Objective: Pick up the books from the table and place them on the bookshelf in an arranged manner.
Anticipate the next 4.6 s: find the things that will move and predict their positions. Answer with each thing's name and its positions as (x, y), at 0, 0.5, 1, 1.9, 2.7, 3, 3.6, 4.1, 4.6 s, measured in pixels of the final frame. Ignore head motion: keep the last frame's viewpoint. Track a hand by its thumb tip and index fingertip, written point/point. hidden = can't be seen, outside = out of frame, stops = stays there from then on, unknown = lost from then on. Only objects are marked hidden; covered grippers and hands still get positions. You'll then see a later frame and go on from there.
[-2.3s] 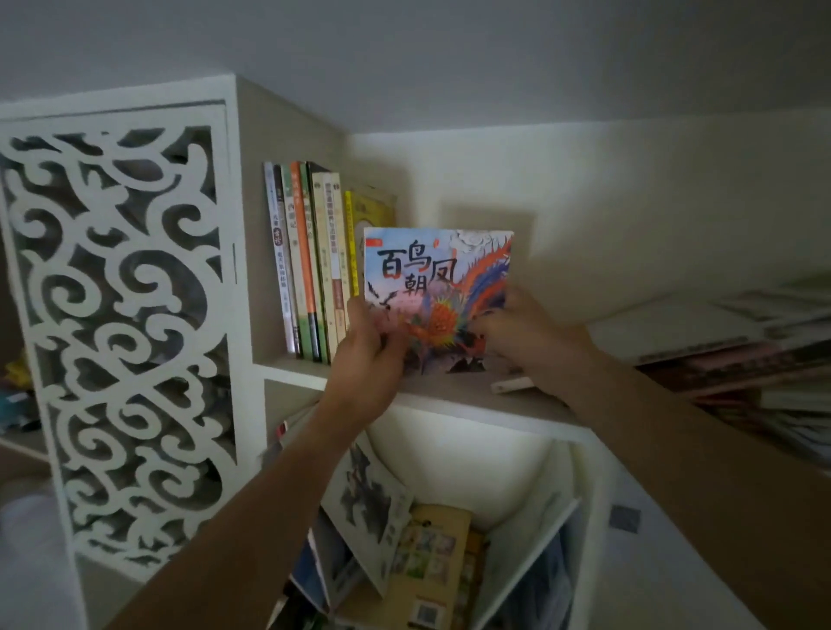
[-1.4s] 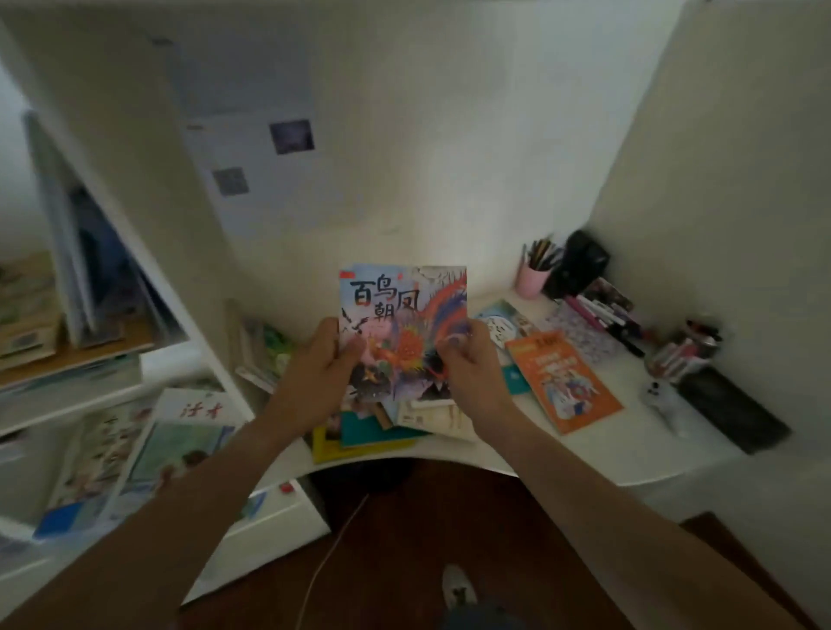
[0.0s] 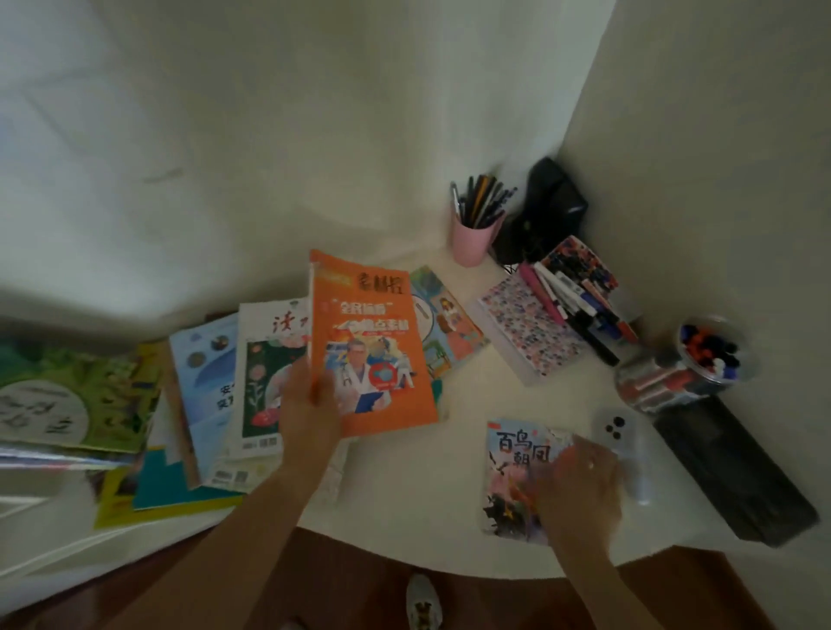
phoenix picture book: (535, 482) (512, 477) (512, 477) (512, 477) (512, 477) hidden hidden hidden hidden
magazine bundle with orange cover: (370, 346) (290, 374) (295, 373) (347, 390) (199, 436) hidden hidden hidden hidden
left hand: (324, 370)/(332, 370) (259, 396)/(225, 391) (270, 398)/(269, 373) (325, 404)/(312, 369) (253, 438)/(225, 402) outside unknown
right hand: (541, 464)/(569, 450) (356, 398)/(358, 402) (336, 385)/(360, 382) (403, 405)/(412, 388) (321, 404)/(306, 355) outside unknown

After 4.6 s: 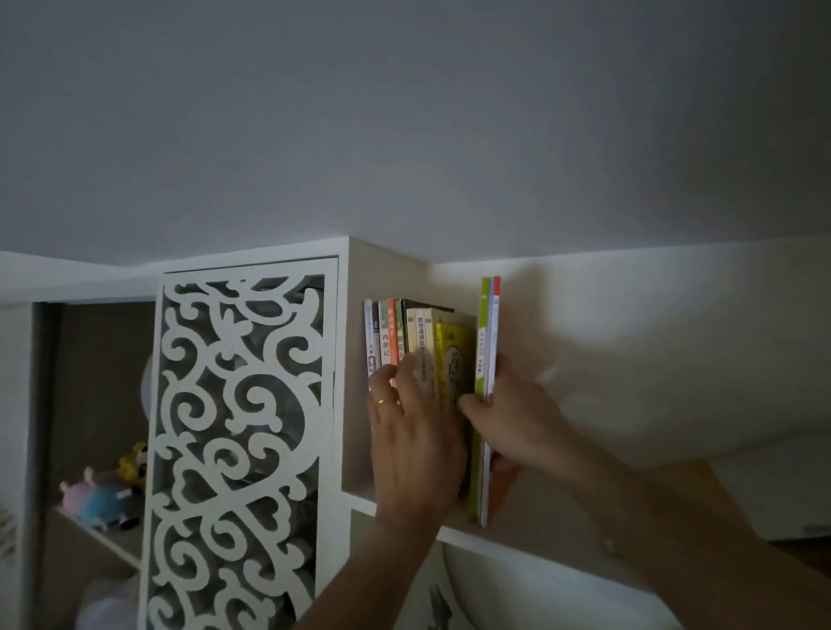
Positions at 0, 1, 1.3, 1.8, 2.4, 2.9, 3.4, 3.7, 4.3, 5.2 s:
magazine bundle with orange cover: (488, 396) (461, 397) (485, 390) (423, 428) (280, 419) (419, 361) (374, 378) (374, 383) stops
bunch of books with white, orange and cream spines: (400, 357) (400, 357) (400, 357) (400, 357) (407, 372) (525, 384) (427, 382) (428, 386) (431, 395) (421, 391)
yellow book with white oval title: (453, 377) (453, 377) (453, 377) (460, 382) (468, 387) (584, 375) (489, 380) (490, 377) (485, 390) (472, 385)
white and tan paperback: (675, 500) (675, 500) (675, 500) (675, 500) (675, 500) (675, 500) (675, 500) (675, 500) (675, 500) (798, 491)
left hand: (443, 394)/(417, 363) (432, 408)/(396, 360) (517, 488)/(476, 409) (430, 495)/(397, 441) (256, 501)/(237, 439) (421, 408)/(388, 377) (414, 445)/(385, 409) (392, 458)/(377, 402) (412, 487)/(388, 421) outside/(820, 461)
right hand: (459, 389)/(477, 356) (428, 398)/(445, 377) (463, 403)/(473, 410) (477, 388)/(496, 382) (352, 394)/(455, 354) (455, 417)/(566, 349) (381, 415)/(478, 348) (390, 411)/(473, 357) (406, 488)/(491, 413) outside

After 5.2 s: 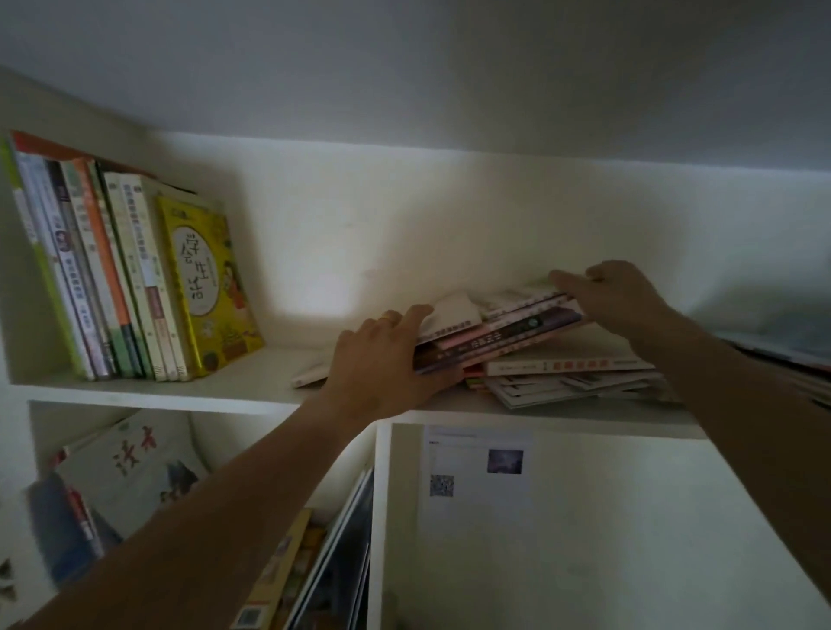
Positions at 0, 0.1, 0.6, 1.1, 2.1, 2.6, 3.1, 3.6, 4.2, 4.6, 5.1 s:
yellow book with white oval title: (210, 286) (210, 286) (210, 286) (210, 286) (210, 286) (210, 286) (218, 277) (113, 285) (274, 247) (245, 274) (234, 273)
olive history book with dark spine: (500, 340) (483, 340) (456, 334) (270, 229) (228, 279) (250, 273) (238, 272) (224, 277) (167, 255) (167, 255) (190, 258)
thin books with purple and pink spines: (513, 347) (499, 351) (480, 338) (300, 257) (247, 284) (264, 267) (255, 272) (243, 277) (194, 260) stops
white and tan paperback: (422, 327) (427, 322) (381, 333) (240, 227) (182, 250) (193, 254) (172, 247) (144, 270) outside stops
left hand: (464, 366)/(428, 304) (468, 370)/(432, 301) (430, 370)/(416, 286) (296, 294)/(241, 240) (220, 313)/(172, 251) (203, 318)/(176, 262) (215, 305)/(184, 284) (46, 308)/(35, 294) (272, 345)/(265, 286) (216, 309)/(182, 271) (234, 329)/(207, 288)
right hand: (551, 266)/(584, 276) (525, 282)/(535, 308) (496, 269)/(521, 285) (272, 195)/(311, 187) (212, 287)/(248, 293) (198, 298)/(256, 292) (194, 279)/(250, 298) (187, 282)/(250, 300) (235, 271)/(238, 258) (232, 291)/(236, 275) (204, 300)/(237, 284)

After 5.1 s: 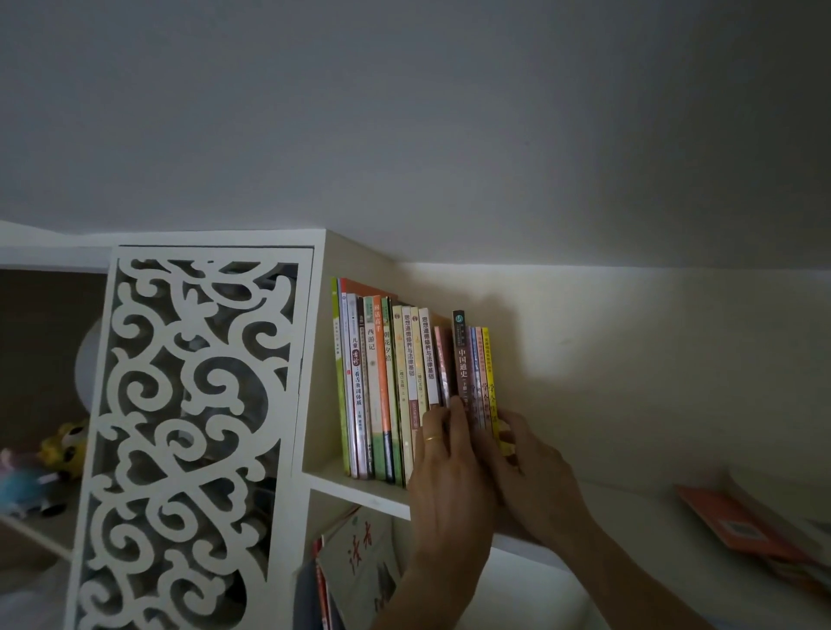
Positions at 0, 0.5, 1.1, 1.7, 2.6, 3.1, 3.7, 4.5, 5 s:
yellow book with white oval title: (491, 396) (498, 389) (477, 396) (475, 398) (477, 395) (586, 383) (493, 387) (485, 404) (485, 404)
olive history book with dark spine: (464, 383) (465, 383) (328, 420) (332, 420) (316, 426) (457, 366) (441, 362) (440, 397) (440, 397)
thin books with purple and pink spines: (479, 390) (484, 389) (459, 398) (457, 399) (460, 395) (563, 390) (475, 391) (466, 405) (466, 405)
left hand: (478, 449)/(457, 405) (483, 421)/(469, 416) (330, 467)/(304, 415) (333, 469)/(308, 411) (312, 460)/(272, 415) (445, 389)/(410, 340) (461, 401)/(429, 349) (451, 457)/(427, 398) (390, 453)/(339, 407)
right hand: (477, 426)/(482, 403) (487, 418)/(487, 414) (448, 423)/(483, 429) (445, 426)/(484, 416) (446, 433)/(491, 403) (532, 421)/(583, 423) (463, 416)/(502, 409) (477, 468)/(488, 426) (479, 480)/(485, 436)

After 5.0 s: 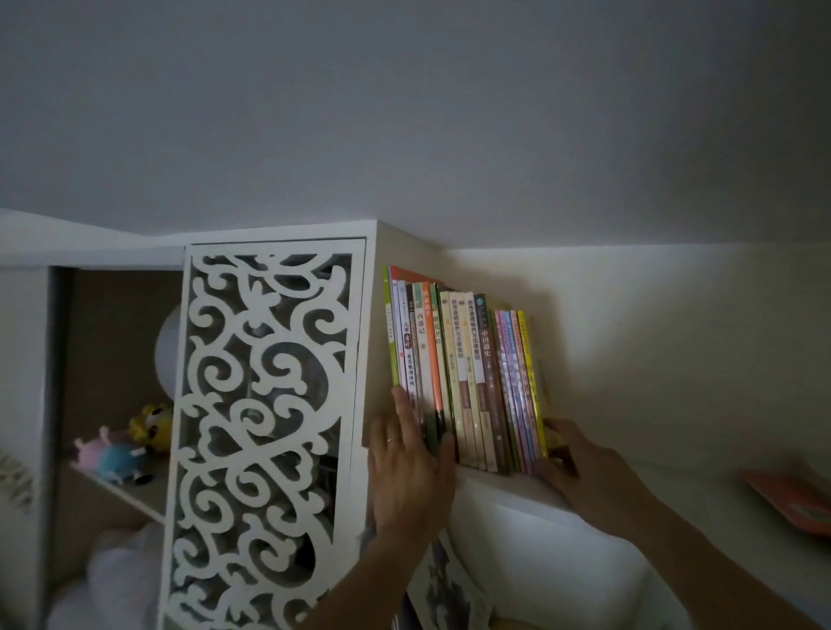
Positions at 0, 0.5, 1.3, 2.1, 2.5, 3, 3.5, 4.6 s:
white book and cartoon encyclopedia bundle: outside outside outside outside outside (680, 362) (539, 369) (529, 361)
Eight Immortals picture book: hidden outside outside outside outside outside outside (682, 423)
left hand: (444, 430)/(395, 387) (441, 466)/(411, 424) outside outside outside (786, 411)/(785, 358) (584, 379)/(559, 329) (659, 422)/(638, 393)
right hand: (530, 457)/(535, 416) (542, 449)/(566, 458) outside outside outside outside outside (675, 420)/(705, 380)

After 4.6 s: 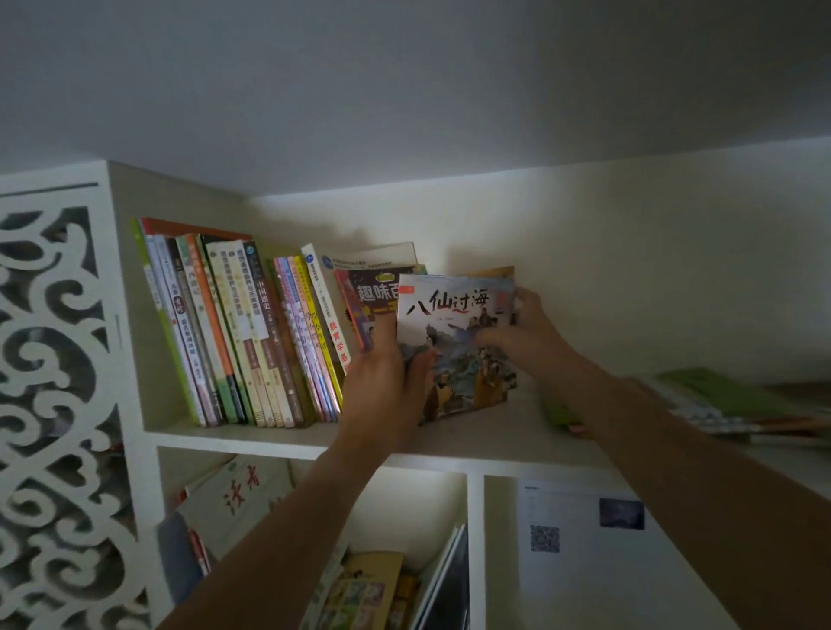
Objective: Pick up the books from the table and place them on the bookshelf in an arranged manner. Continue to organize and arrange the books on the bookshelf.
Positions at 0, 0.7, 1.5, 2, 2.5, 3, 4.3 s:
Eight Immortals picture book: (457, 344) (462, 353) outside hidden hidden hidden hidden
left hand: (426, 347)/(409, 323) (421, 362)/(410, 351) outside unknown
right hand: (447, 343)/(485, 302) (495, 358)/(517, 363) outside unknown

